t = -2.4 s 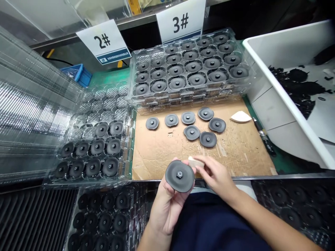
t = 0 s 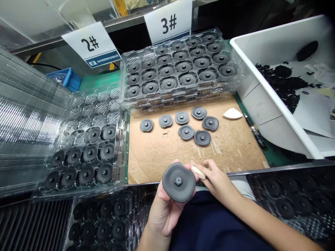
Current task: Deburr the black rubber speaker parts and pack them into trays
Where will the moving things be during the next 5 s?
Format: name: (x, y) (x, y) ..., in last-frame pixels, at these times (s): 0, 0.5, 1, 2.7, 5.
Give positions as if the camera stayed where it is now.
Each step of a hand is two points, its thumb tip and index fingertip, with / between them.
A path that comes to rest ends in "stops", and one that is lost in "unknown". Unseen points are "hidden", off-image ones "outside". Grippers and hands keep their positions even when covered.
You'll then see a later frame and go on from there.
black rubber speaker disc: (178, 182) hidden hidden (182, 189) (182, 185)
white wedge sponge: (198, 172) (191, 166) (179, 156) (179, 151) hidden
right hand: (200, 172)/(193, 164) (185, 180)/(170, 186) (186, 162)/(175, 163) (187, 155)/(174, 157) (182, 168)/(168, 170)

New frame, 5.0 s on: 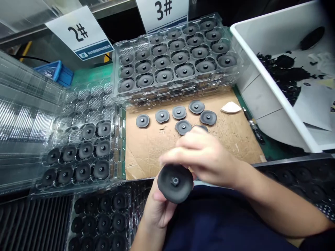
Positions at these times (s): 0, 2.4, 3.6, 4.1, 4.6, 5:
black rubber speaker disc: (175, 182) hidden (175, 188) (157, 190) (138, 192) (151, 190)
white wedge sponge: hidden (152, 191) (193, 191) (144, 203) (159, 153) (161, 153)
right hand: (174, 166)/(161, 168) (167, 205)/(149, 197) (196, 192)/(179, 190) (160, 197)/(145, 197) (167, 159)/(158, 156) (190, 165)/(186, 158)

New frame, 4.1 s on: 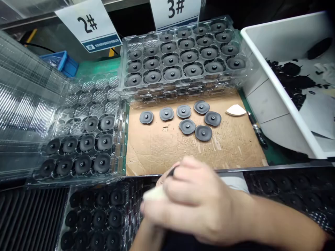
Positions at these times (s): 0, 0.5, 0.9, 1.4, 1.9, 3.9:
black rubber speaker disc: (173, 180) (171, 181) (184, 177) (189, 190) (197, 192) (70, 127)
white wedge sponge: (154, 195) (163, 151) stops
right hand: (171, 190)/(153, 189) (170, 157)/(161, 153) (195, 163)/(191, 155) (202, 209)/(196, 202) (223, 202)/(224, 198) outside

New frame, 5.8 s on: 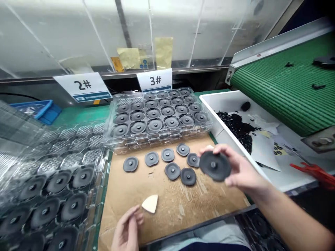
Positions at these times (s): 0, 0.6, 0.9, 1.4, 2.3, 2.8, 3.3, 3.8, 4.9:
black rubber speaker disc: (215, 165) (160, 248) (152, 249) outside outside outside outside hidden (171, 234)
white wedge sponge: (150, 204) (150, 204) (150, 204) (146, 201) (185, 226) outside (187, 249) (177, 218) outside
left hand: (140, 215)/(141, 210) outside outside outside/(111, 236) outside/(186, 213) outside/(189, 216) outside/(186, 229) unknown
right hand: (225, 181)/(213, 152) outside/(157, 227) outside/(146, 222) (151, 204)/(144, 199) outside/(187, 244) outside outside (183, 227)/(170, 222) outside/(163, 250)

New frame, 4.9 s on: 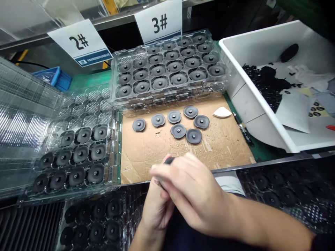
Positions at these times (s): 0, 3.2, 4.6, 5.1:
black rubber speaker disc: (168, 167) (176, 200) (168, 182) (170, 186)
white wedge sponge: (159, 181) hidden (188, 157) hidden
left hand: (170, 190)/(171, 159) (173, 186)/(192, 188) (161, 201)/(160, 163) unknown
right hand: (175, 182)/(158, 173) (172, 173)/(162, 178) (189, 159)/(181, 154) (175, 192)/(156, 183)

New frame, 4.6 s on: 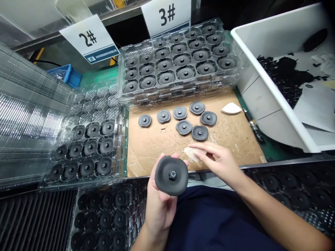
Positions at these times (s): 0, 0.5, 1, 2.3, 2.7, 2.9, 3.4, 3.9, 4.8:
black rubber speaker disc: (172, 176) (173, 180) (175, 185) hidden hidden (159, 180) (174, 171) (181, 187) (106, 221)
white wedge sponge: (192, 153) hidden hidden (154, 189) (160, 147) (163, 153) stops
right hand: (193, 155)/(185, 150) (179, 186)/(159, 176) (181, 158)/(167, 162) (170, 184)/(155, 187) (163, 149)/(152, 150) (167, 147)/(161, 145) (185, 163)/(177, 162) (189, 191)/(182, 187) (183, 169)/(178, 171)

